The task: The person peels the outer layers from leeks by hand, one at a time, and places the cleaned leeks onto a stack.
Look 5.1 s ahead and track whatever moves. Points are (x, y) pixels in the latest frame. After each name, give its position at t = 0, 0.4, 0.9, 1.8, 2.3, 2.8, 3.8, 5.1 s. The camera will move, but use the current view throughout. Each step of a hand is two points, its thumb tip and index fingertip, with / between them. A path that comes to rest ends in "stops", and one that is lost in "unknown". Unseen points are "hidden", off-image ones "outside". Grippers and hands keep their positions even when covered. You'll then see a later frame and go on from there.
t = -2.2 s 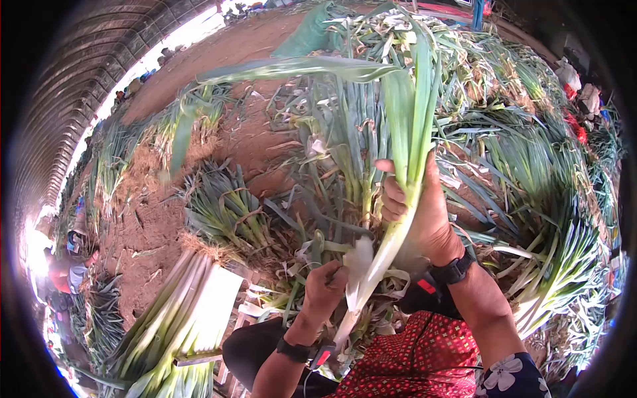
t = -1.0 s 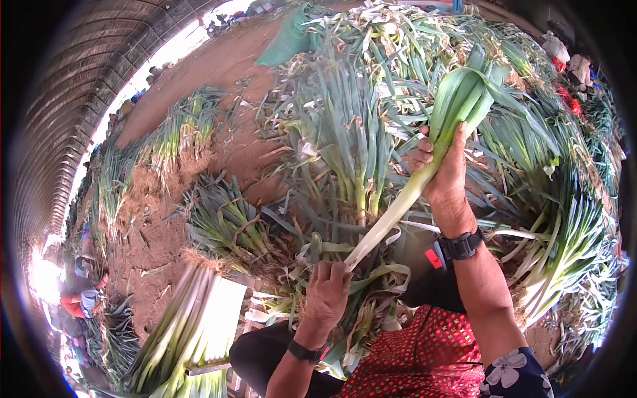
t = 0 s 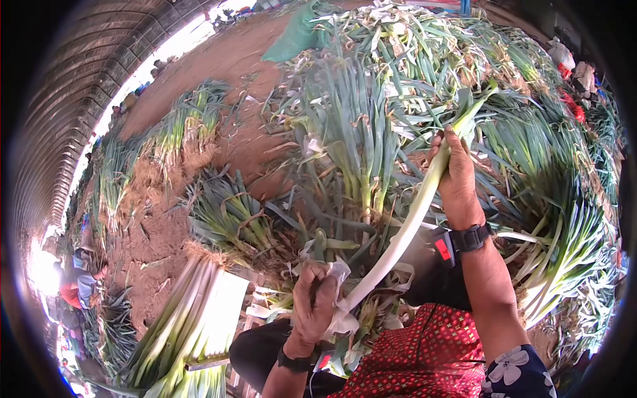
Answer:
long leek with white stalk: (426, 192) (438, 189) (446, 189) (443, 189) (444, 193) (429, 193) (424, 182) (389, 182)
left hand: (330, 277)/(325, 282) (238, 260)/(254, 279) (351, 292)/(346, 267) (357, 318)/(356, 315) (343, 329)/(332, 338) (345, 308)/(340, 272) (325, 357)/(329, 340) (333, 286)/(330, 282)
right hand: (449, 125)/(449, 130) (474, 127)/(467, 126) (483, 126)/(478, 129) (462, 140)/(466, 138) (469, 143)/(479, 141) (465, 146)/(465, 143) (470, 142)/(467, 149) (424, 115)/(433, 120)

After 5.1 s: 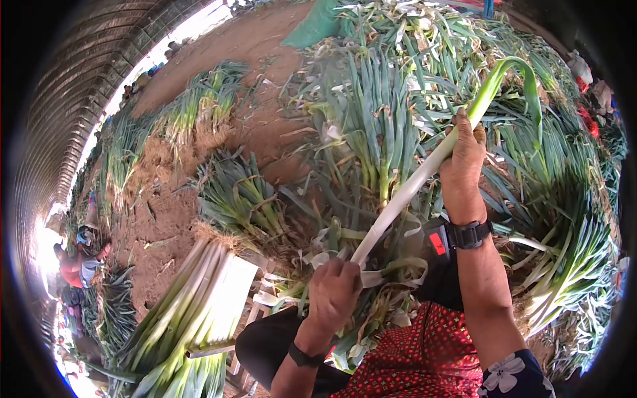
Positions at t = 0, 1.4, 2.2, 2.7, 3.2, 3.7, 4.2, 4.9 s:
long leek with white stalk: (423, 174) (427, 155) (121, 316) (180, 323) (174, 336) hidden hidden hidden
leek with broad blue-green leaves: (383, 169) (383, 169) (383, 169) (383, 169) (383, 169) (383, 169) (385, 171) (363, 186)
left hand: (355, 278)/(353, 273) (342, 293)/(336, 279) (106, 344)/(102, 340) (176, 344)/(167, 339) (175, 354)/(163, 346) (184, 334)/(171, 313) (348, 287)/(349, 261) (340, 235)/(330, 211)
right hand: (460, 111)/(466, 117) (425, 138)/(413, 131) (391, 185)/(389, 182) (225, 285)/(216, 273) (211, 286)/(203, 273) (338, 239)/(337, 231) (382, 217)/(386, 212) (347, 234)/(355, 228)

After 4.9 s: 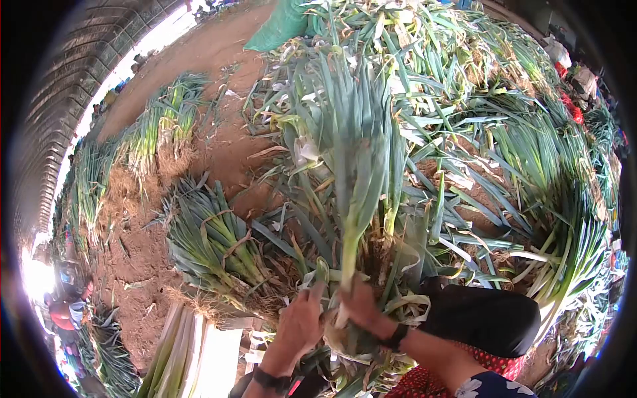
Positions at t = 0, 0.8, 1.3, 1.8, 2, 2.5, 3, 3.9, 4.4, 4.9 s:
leek with broad blue-green leaves: (352, 227) (354, 267) (411, 248) (437, 229) (463, 224) (431, 257) (437, 270) (514, 224) (505, 206) (479, 215)
left hand: (335, 312)/(319, 281) (344, 330)/(337, 320) (382, 323)/(370, 303) (361, 313)/(353, 314) (319, 336)/(303, 338) (397, 324)/(392, 300) (344, 306)/(347, 301) (430, 380)/(436, 344) (416, 361)/(418, 344) outside
right hand: (339, 291)/(348, 281) (342, 273)/(352, 252) (434, 252)/(453, 220) (451, 240)/(475, 211) (532, 220)/(523, 198) (485, 265)/(447, 238) (505, 265)/(453, 295) (571, 187)/(543, 188) (571, 185)/(557, 181) (532, 179)/(519, 184)

